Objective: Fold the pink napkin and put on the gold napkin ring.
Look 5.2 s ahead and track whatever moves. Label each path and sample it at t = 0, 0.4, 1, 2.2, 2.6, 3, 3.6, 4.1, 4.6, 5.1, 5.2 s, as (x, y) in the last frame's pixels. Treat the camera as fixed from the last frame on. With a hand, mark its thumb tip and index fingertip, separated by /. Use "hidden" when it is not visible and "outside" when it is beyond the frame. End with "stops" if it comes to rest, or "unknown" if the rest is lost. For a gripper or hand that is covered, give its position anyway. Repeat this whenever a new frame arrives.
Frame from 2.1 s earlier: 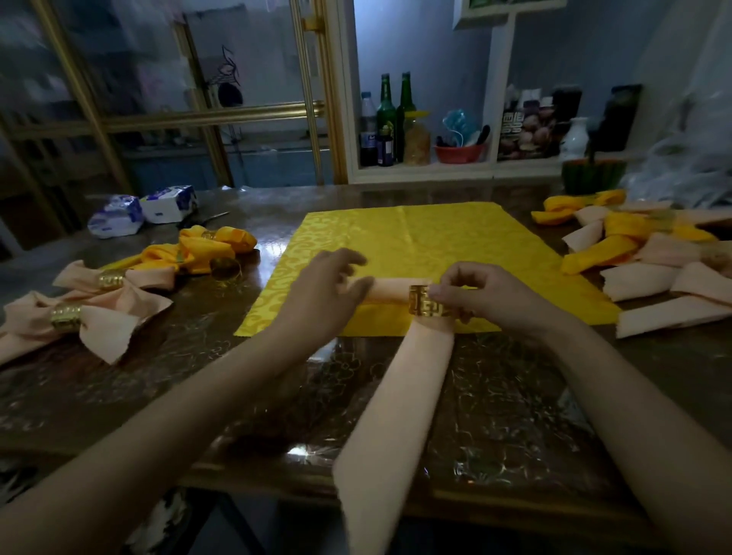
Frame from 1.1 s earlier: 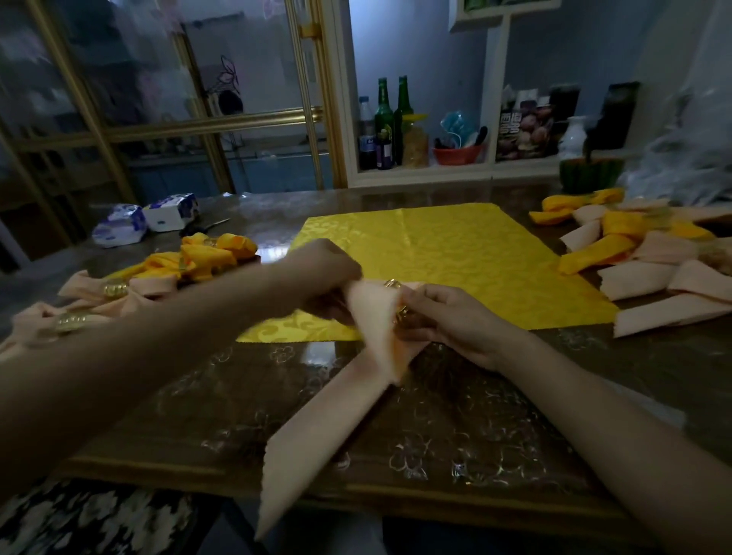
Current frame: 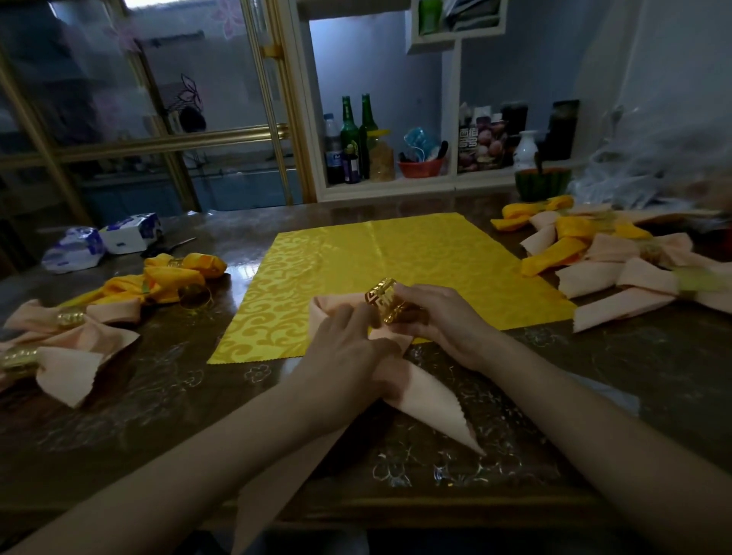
pink napkin: (387, 349) (383, 354) (373, 360) (375, 357) (375, 357) (377, 346) (348, 312) (351, 315) (358, 324) (374, 319) (398, 320)
gold napkin ring: (387, 301) (432, 342) (413, 353) (392, 337) (386, 339) (394, 333) (364, 292) (374, 295) (379, 303) stops
left hand: (405, 374)/(408, 336) (410, 358)/(409, 342) (398, 353)/(410, 356) (395, 351)/(393, 306) (395, 348)/(396, 313) (405, 297)/(369, 311) (352, 282)/(346, 266) (354, 299)/(357, 295) (362, 303)/(364, 297) (368, 303)/(383, 283) (389, 317)/(393, 285)
right hand: (392, 287)/(384, 301) (438, 343)/(437, 344) (416, 350)/(414, 353) (421, 358)/(411, 354) (400, 334)/(399, 351) (408, 320)/(407, 338) (375, 282)/(362, 290) (381, 290)/(360, 278) (383, 297)/(364, 288) (387, 298)/(376, 294) (386, 293)/(377, 289)

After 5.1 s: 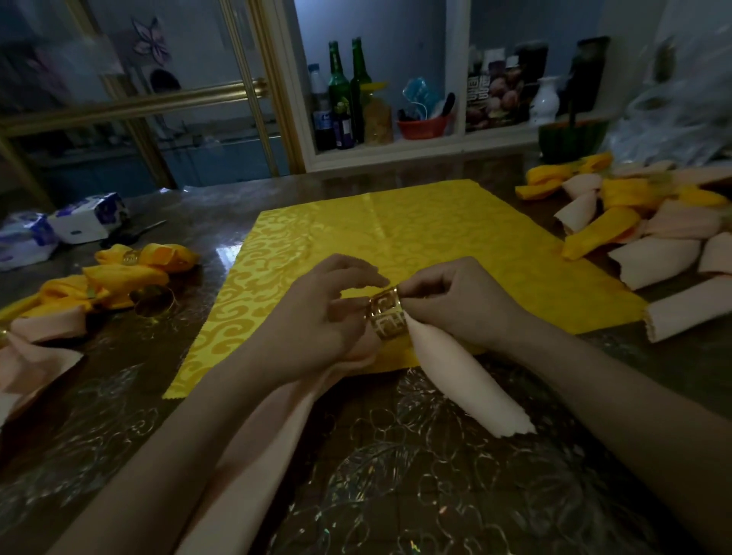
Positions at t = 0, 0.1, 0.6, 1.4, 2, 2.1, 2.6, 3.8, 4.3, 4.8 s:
pink napkin: (383, 332) (413, 332) (417, 306) (395, 247) (381, 278) (389, 283) (385, 275) (397, 269) stops
gold napkin ring: (387, 312) (385, 306) (382, 295) (398, 233) (388, 266) (397, 272) (382, 260) (389, 253) (405, 251) (406, 253)
left hand: (373, 311)/(392, 282) (403, 332)/(406, 284) (394, 325)/(389, 271) (376, 262)/(349, 236) (394, 277)/(377, 257) (402, 293)/(383, 264) (381, 255)/(390, 264) (377, 257)/(389, 258) (345, 236)/(372, 261) (361, 234)/(382, 249)
right hand: (398, 302)/(384, 296) (397, 295)/(385, 290) (412, 272)/(415, 273) (424, 239)/(405, 243) (403, 258)/(395, 265) (418, 264)/(408, 267) (412, 233)/(395, 243) (390, 256)/(379, 250) (401, 242)/(385, 252) (398, 250)/(392, 256)

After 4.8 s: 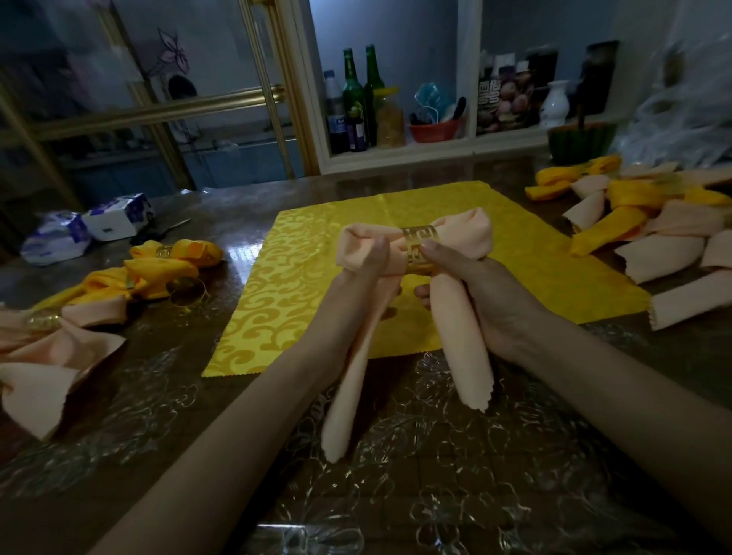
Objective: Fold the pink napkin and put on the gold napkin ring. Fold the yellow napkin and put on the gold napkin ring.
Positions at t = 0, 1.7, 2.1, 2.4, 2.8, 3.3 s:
pink napkin: (412, 261) (219, 331) (168, 315) (150, 348) (144, 333) (144, 333)
gold napkin ring: (420, 249) (208, 314) (180, 306) (153, 324) (168, 324) (168, 324)
gold napkin ring: (186, 291) (186, 291) hidden hidden hidden (261, 250)
right hand: (416, 242)/(409, 249) (218, 344)/(227, 354) (180, 319)/(184, 333) (137, 344)/(173, 361) (248, 269)/(258, 299) (269, 229)/(267, 245)

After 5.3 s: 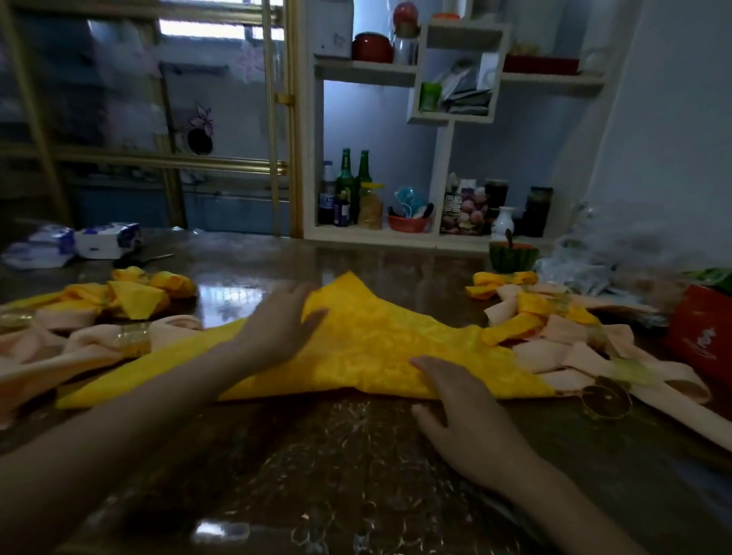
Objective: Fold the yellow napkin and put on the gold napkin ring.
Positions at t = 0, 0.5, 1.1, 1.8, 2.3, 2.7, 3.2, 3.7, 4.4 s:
yellow patterned napkin: (360, 343) (332, 351) (320, 416) (326, 390) (317, 376) (331, 418) (334, 413) (354, 410) (368, 417)
left hand: (324, 301)/(314, 277) (233, 392)/(279, 362) (297, 436)/(298, 385) (316, 376)/(309, 344) (305, 427)/(354, 389) (377, 485)/(373, 420) (468, 474)/(459, 417) (501, 479)/(485, 420) (453, 462)/(447, 399)
right hand: (410, 393)/(403, 347) (443, 383)/(420, 369) (358, 437)/(356, 391) (376, 393)/(370, 353) (495, 416)/(474, 383) (529, 500)/(491, 460) (619, 481)/(612, 455) (626, 479)/(643, 483) (503, 473)/(479, 423)

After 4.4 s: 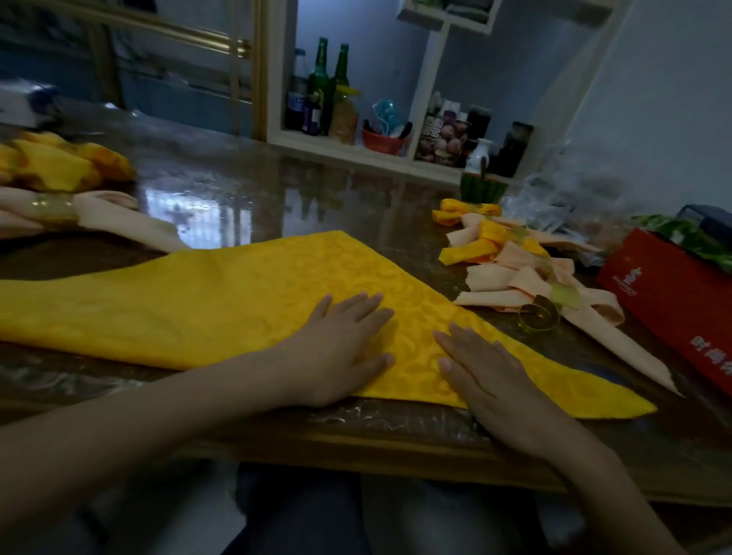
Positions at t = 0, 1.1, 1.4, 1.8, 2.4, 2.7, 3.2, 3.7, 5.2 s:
yellow patterned napkin: (320, 315) (293, 326) (310, 346) (316, 341) (315, 345) (319, 343) (321, 347) (318, 347) (315, 345)
left hand: (396, 353)/(398, 302) (240, 221)/(244, 205) (311, 254)/(296, 248) (315, 238)/(301, 235) (303, 232)/(317, 237) (322, 243)/(324, 234) (330, 235)/(325, 236) (326, 251)/(327, 247) (318, 259)/(326, 255)
right hand: (439, 362)/(425, 326) (343, 241)/(367, 209) (349, 262)/(381, 251) (366, 260)/(387, 255) (373, 250)/(359, 247) (360, 244)/(354, 250) (360, 252)/(349, 248) (349, 251)/(344, 255) (357, 265)/(347, 260)

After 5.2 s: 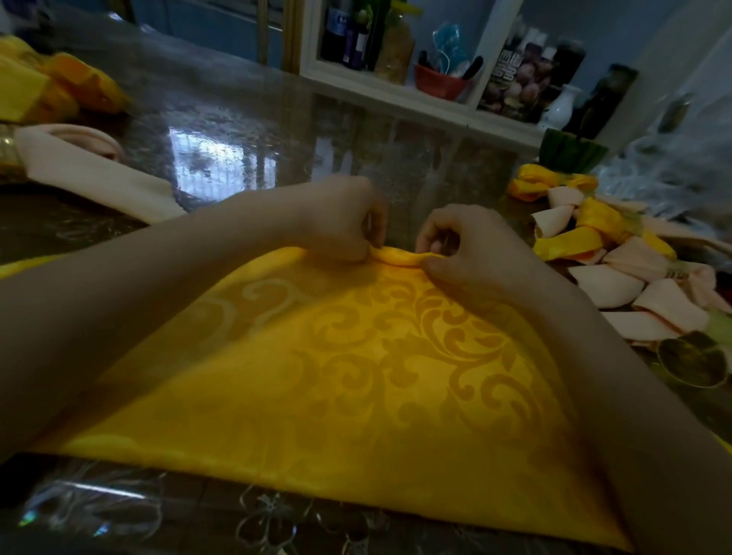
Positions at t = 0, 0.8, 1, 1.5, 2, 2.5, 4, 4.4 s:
yellow patterned napkin: (360, 372) (356, 371) (354, 374) (355, 374) (352, 379) (353, 378) (373, 378) (373, 385)
left hand: (371, 247)/(383, 241) (376, 252)/(378, 246) (368, 251)/(382, 245) (367, 251)/(366, 255) (363, 275)/(360, 265) (364, 267)/(344, 264) (310, 289)/(335, 285) (328, 303)/(326, 287)
right hand: (425, 259)/(415, 254) (426, 267)/(419, 260) (431, 275)/(417, 267) (426, 279)/(417, 272) (429, 293)/(423, 287) (418, 296)/(418, 288) (478, 337)/(468, 330) (460, 338)/(454, 318)

